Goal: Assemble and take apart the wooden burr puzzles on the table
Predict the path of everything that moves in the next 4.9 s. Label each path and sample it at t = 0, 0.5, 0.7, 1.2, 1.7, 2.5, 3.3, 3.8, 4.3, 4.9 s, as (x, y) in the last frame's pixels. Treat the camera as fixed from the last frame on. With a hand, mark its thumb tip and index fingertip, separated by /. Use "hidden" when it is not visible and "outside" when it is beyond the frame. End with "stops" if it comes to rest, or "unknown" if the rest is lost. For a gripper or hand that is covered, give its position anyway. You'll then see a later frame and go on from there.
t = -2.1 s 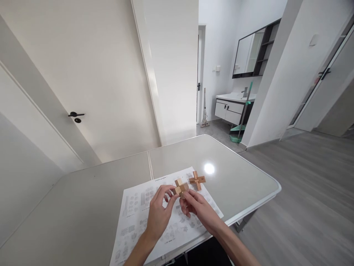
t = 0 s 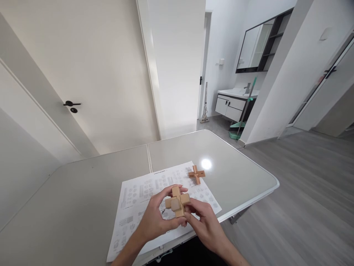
light wooden burr puzzle: (177, 201) (178, 200) (178, 202) (178, 203) (179, 200) (180, 200) (180, 197) (180, 195) (178, 194) (178, 197)
left hand: (185, 218)/(183, 189) (189, 213)/(179, 188) (188, 216)/(179, 189) (190, 217)/(180, 190) (188, 213)/(179, 188) (187, 211)/(180, 188) (187, 212)/(181, 186) (174, 198)/(176, 196) (173, 196)/(173, 195) (174, 199)/(173, 202)
right hand: (182, 211)/(180, 219) (181, 212)/(182, 213) (181, 214)/(184, 215) (182, 212)/(182, 217) (183, 212)/(183, 212) (183, 209)/(184, 214) (185, 207)/(186, 211) (183, 205)/(182, 205) (181, 203)/(180, 204) (174, 208)/(176, 187)

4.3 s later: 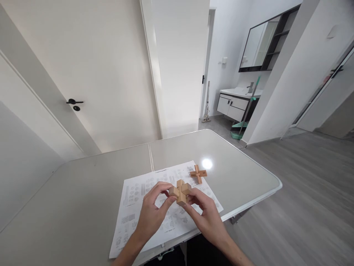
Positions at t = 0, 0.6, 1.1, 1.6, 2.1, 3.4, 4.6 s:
light wooden burr puzzle: (180, 192) (180, 195) (181, 194) (180, 193) (180, 194) (177, 190) (171, 189)
left hand: (175, 194)/(175, 194) (176, 197)/(175, 200) (176, 197)/(175, 198) (173, 196)/(173, 197) (174, 197)/(173, 197) (174, 197)/(173, 177) (175, 202)/(174, 178)
right hand: (183, 201)/(183, 202) (176, 206)/(178, 185) (178, 205)/(179, 186) (175, 205)/(179, 183) (176, 205)/(178, 184) (178, 188)/(174, 181) (180, 186)/(171, 191)

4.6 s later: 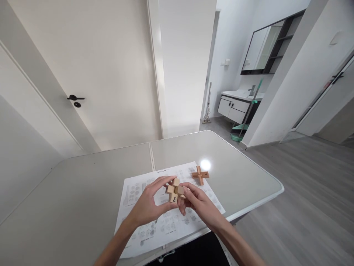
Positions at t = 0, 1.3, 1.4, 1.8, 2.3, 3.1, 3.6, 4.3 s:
light wooden burr puzzle: (175, 190) (185, 184) (185, 184) (185, 187) (185, 189) (186, 187) (188, 192) (184, 200)
left hand: (179, 204)/(177, 179) (178, 185)/(175, 204) (179, 186)/(178, 206) (180, 195)/(176, 201) (181, 197)/(179, 201) (184, 190)/(179, 201) (187, 197)/(179, 201) (192, 221)/(189, 186)
right hand: (185, 187)/(175, 192) (193, 191)/(188, 190) (192, 192)/(188, 190) (191, 190)/(187, 195) (190, 189)/(183, 187) (193, 187)/(185, 188) (190, 190)/(189, 192) (190, 196)/(197, 211)

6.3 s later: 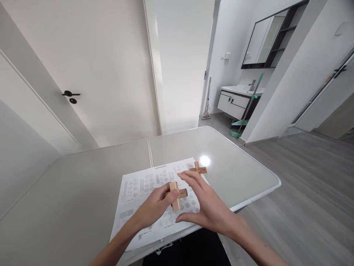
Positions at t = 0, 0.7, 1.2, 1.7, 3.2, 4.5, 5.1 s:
light wooden burr puzzle: (176, 195) (165, 189) (173, 194) (171, 198) (156, 188) (125, 185) (125, 185)
reddish wooden cross puzzle: (199, 169) (199, 169) (199, 169) (199, 169) (199, 169) (197, 171) (180, 186)
left hand: (177, 188)/(181, 198) (173, 200)/(167, 187) (183, 212)/(176, 190) (178, 213)/(172, 193) (163, 193)/(160, 181) (163, 197)/(162, 193) (187, 204)/(181, 176)
right hand: (176, 219)/(177, 176) (179, 210)/(176, 190) (181, 194)/(177, 192) (192, 193)/(190, 196) (191, 192)/(188, 192) (202, 167)/(202, 174) (190, 185)/(186, 189)

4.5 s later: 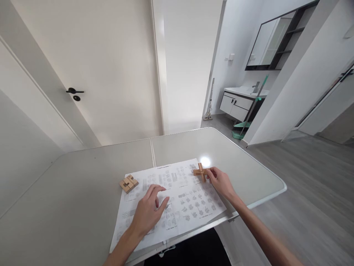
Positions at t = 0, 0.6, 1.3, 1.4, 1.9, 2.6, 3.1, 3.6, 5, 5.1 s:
reddish wooden cross puzzle: (201, 172) (186, 188) (181, 193) (179, 192) (157, 191) (154, 200) (156, 203) (172, 207) (181, 192) (182, 193)
left hand: (168, 198)/(166, 194) (193, 207)/(187, 177) (185, 210)/(178, 175) (183, 209)/(177, 175) (161, 204)/(155, 175) (157, 214)/(155, 184) (160, 213)/(159, 184) (165, 205)/(167, 212) (181, 191)/(176, 184) (183, 193)/(179, 183)
right hand: (207, 169)/(207, 176) (197, 187)/(192, 191) (194, 195)/(187, 194) (191, 198)/(185, 183) (177, 194)/(182, 177) (163, 202)/(159, 202) (165, 211)/(162, 213) (182, 201)/(178, 205) (190, 189)/(188, 187) (192, 188)/(189, 187)

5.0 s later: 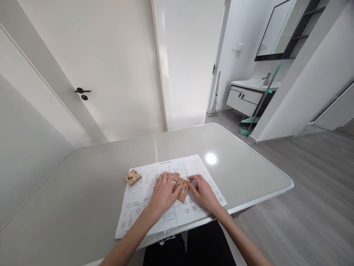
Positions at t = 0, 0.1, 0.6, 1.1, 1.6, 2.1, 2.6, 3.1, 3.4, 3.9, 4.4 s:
reddish wooden cross puzzle: (180, 186) (182, 187) (177, 185) (168, 186) (151, 173) (153, 174) (147, 172) (148, 171) (148, 172) (150, 171) (145, 174)
left hand: (180, 185)/(176, 178) (183, 187)/(179, 177) (176, 188)/(172, 186) (167, 188)/(163, 189) (154, 172)/(146, 177) (162, 181)/(162, 167) (151, 177)/(144, 163) (142, 180)/(137, 165) (144, 181)/(138, 165) (151, 178)/(154, 168) (134, 187)/(130, 169)

